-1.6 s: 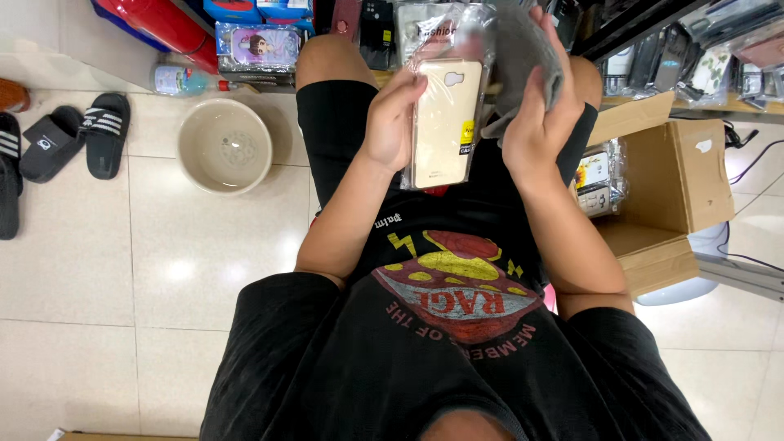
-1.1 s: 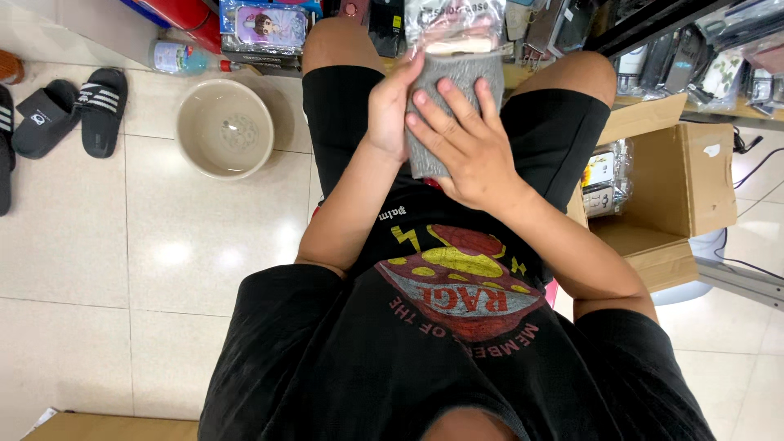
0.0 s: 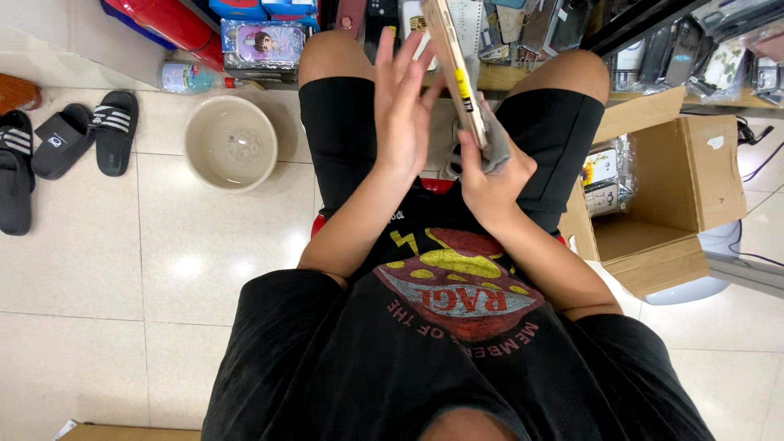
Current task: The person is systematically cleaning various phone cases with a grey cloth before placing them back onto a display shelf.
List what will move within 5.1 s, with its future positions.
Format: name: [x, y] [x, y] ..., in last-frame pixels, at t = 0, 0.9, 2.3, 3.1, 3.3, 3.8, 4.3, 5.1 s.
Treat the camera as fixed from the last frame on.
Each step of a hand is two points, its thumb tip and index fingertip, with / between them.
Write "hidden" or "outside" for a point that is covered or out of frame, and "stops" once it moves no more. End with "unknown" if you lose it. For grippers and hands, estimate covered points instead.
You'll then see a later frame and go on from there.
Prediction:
gold phone case in plastic bag: [458, 67] [450, 118] [460, 120] [458, 96] [457, 114] [460, 125] [453, 137] [445, 139]
grey cleaning cloth: [490, 137] [472, 59] [489, 71] [458, 105] [473, 72] [532, 65] [467, 61] [457, 77]
left hand: [416, 72]/[391, 31] [427, 88]/[475, 66] [440, 109]/[470, 68] [397, 87]/[429, 40] [421, 111]/[444, 68] [459, 121]/[458, 41] [459, 125]/[468, 81] [459, 130]/[468, 66]
right hand: [464, 132]/[481, 110] [432, 111]/[424, 54] [503, 90]/[484, 38] [422, 170]/[411, 114] [440, 124]/[426, 77] [553, 70]/[544, 38] [461, 92]/[447, 47] [433, 127]/[408, 89]

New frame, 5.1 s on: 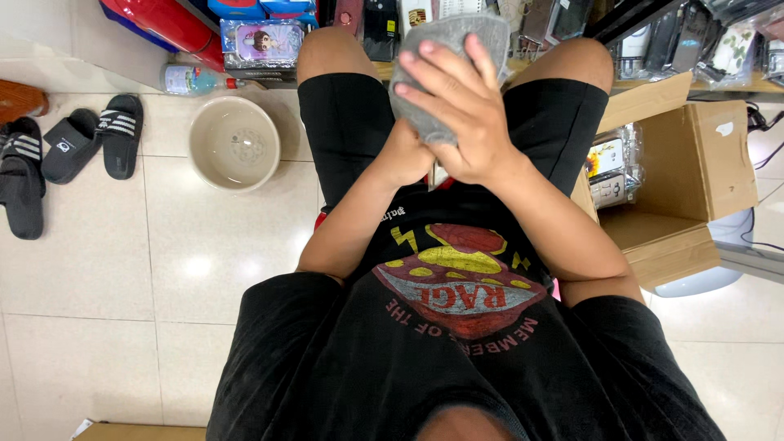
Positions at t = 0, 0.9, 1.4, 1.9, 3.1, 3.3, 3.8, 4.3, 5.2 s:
gold phone case in plastic bag: [441, 135] [402, 80] [429, 89] [440, 105] [375, 70] [396, 74] [447, 138] [457, 111] [460, 124]
grey cleaning cloth: [448, 71] [496, 102] [473, 90] [508, 56] [444, 166] [487, 141] [460, 69] [537, 40] [479, 34]
left hand: [455, 125]/[461, 60] [358, 67]/[360, 46] [429, 93]/[426, 54] [437, 88]/[439, 49] [326, 63]/[398, 35] [368, 52]/[408, 34] [437, 88]/[458, 58] [432, 96]/[473, 64] [454, 121]/[458, 65]
right hand: [426, 122]/[400, 85] [508, 122]/[507, 83] [469, 92]/[471, 52] [541, 36]/[534, 10] [476, 129]/[464, 146] [495, 167]/[490, 169] [447, 133]/[432, 81] [567, 20]/[551, 19] [493, 37]/[485, 21]

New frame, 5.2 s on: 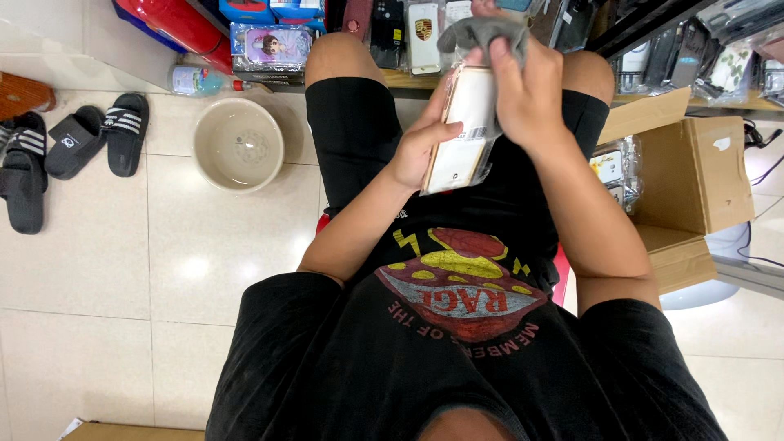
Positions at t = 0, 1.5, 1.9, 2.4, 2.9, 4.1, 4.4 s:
gold phone case in plastic bag: [463, 127] [437, 77] [401, 64] [454, 67] [496, 50] [461, 80] [476, 59]
grey cleaning cloth: [485, 39] [442, 73] [439, 162] [475, 141] [465, 152] [483, 132] [459, 158]
left hand: [457, 123]/[463, 70] [395, 81]/[426, 71] [383, 72]/[418, 4] [428, 84]/[456, 17] [487, 116]/[487, 38] [423, 61]/[456, 51] [430, 45]/[461, 31]
right hand: [499, 42]/[491, 27] [407, 139]/[403, 81] [446, 188]/[432, 156] [488, 115]/[478, 119] [475, 121]/[469, 130] [472, 124]/[464, 128] [471, 123]/[465, 116]

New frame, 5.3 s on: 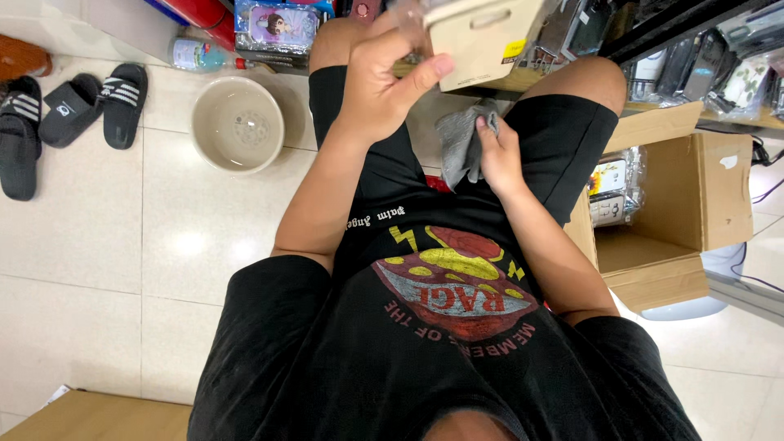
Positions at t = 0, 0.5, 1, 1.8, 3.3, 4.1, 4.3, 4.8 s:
gold phone case in plastic bag: [484, 39] [197, 23] [275, 27] stops
grey cleaning cloth: [464, 142] [514, 77] [506, 85] [492, 48] [560, 28] [538, 68] [551, 43] [462, 44]
white phone case with Porsche crest in plastic bag: [433, 26] [433, 26] [433, 26] [433, 26] [477, 46] [452, 25] [476, 49] [448, 101]
left hand: [447, 60]/[432, 73] outside [269, 38]/[270, 53] [479, 30]/[474, 26] [474, 81]/[462, 66] [438, 58]/outside [458, 83]/[458, 17] [419, 114]/[457, 89]
right hand: [480, 120]/[481, 134] [546, 58]/[529, 53] [539, 64]/[528, 63] [545, 10]/[518, 31] [574, 13]/[568, 25] [551, 62]/[550, 53] [549, 68]/[554, 53] [439, 111]/[464, 27]

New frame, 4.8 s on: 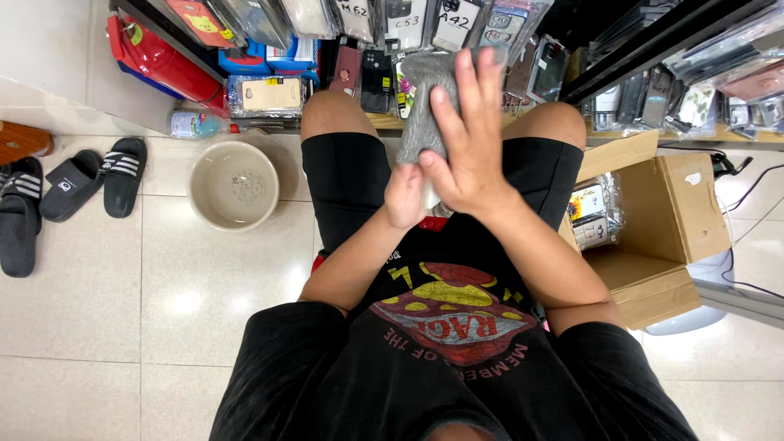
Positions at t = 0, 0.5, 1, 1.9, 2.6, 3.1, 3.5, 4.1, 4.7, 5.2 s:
grey cleaning cloth: [439, 104] [426, 142] [423, 172] [426, 161] [450, 114] [478, 123] [550, 114] [498, 115] [487, 166] [485, 149]
white phone case with Porsche crest in plastic bag: [431, 147] [428, 124] [416, 111] [417, 114] [440, 151] [449, 169] [419, 129] [440, 137] [384, 111] [440, 140]
left hand: [407, 160]/[439, 135] [369, 142]/[409, 104] [399, 132]/[388, 78] [379, 135]/[386, 82] [446, 167]/[428, 104] [446, 186]/[437, 120] [409, 154]/[388, 77] [432, 144]/[420, 93] [370, 119]/[340, 76] [433, 147]/[417, 98]
right hand: [425, 160]/[438, 92] [414, 197]/[409, 153] [423, 217]/[412, 185] [419, 208]/[404, 179] [440, 185]/[419, 132] [495, 136]/[497, 82] [568, 114]/[520, 77] [482, 128]/[492, 73] [487, 172]/[489, 161] [469, 155]/[489, 117]

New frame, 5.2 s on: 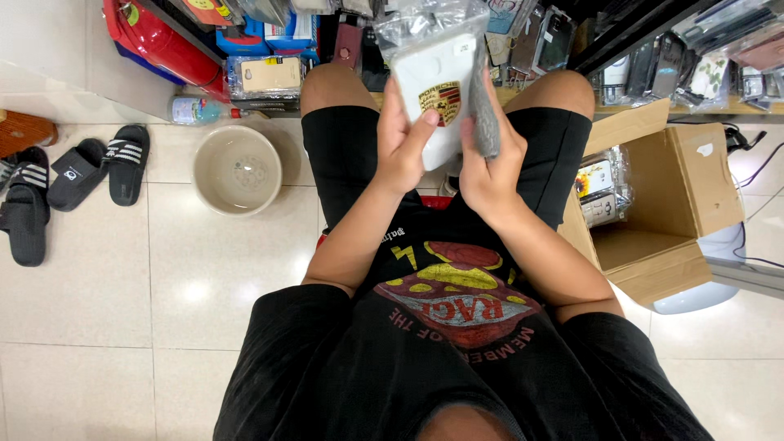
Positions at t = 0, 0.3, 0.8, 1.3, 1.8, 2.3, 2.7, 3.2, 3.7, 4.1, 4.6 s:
grey cleaning cloth: [485, 113] [498, 80] [490, 83] [508, 76] [451, 91] [507, 103] [508, 85] [429, 141] [447, 64] [478, 85] [434, 119]
white phone case with Porsche crest in plastic bag: [439, 100] [448, 115] [447, 124] [445, 138] [438, 147] [432, 96] [410, 92] [421, 91] [434, 133] [412, 93] [435, 113]
left hand: [432, 113]/[415, 62] [446, 125]/[436, 77] [455, 127]/[448, 54] [447, 137]/[452, 59] [453, 140]/[451, 86] [421, 86]/[373, 35] [369, 74]/[429, 39] [381, 99]/[426, 77] [415, 108]/[456, 83] [365, 76]/[415, 38] [399, 109]/[441, 78]
right hand: [469, 120]/[489, 79] [482, 90]/[504, 40] [478, 110]/[493, 62] [508, 68]/[495, 41] [434, 119]/[444, 75] [520, 85]/[520, 67] [536, 79]/[543, 40] [405, 183]/[386, 144] [459, 85]/[434, 24] [486, 109]/[481, 68] [423, 146]/[401, 105]

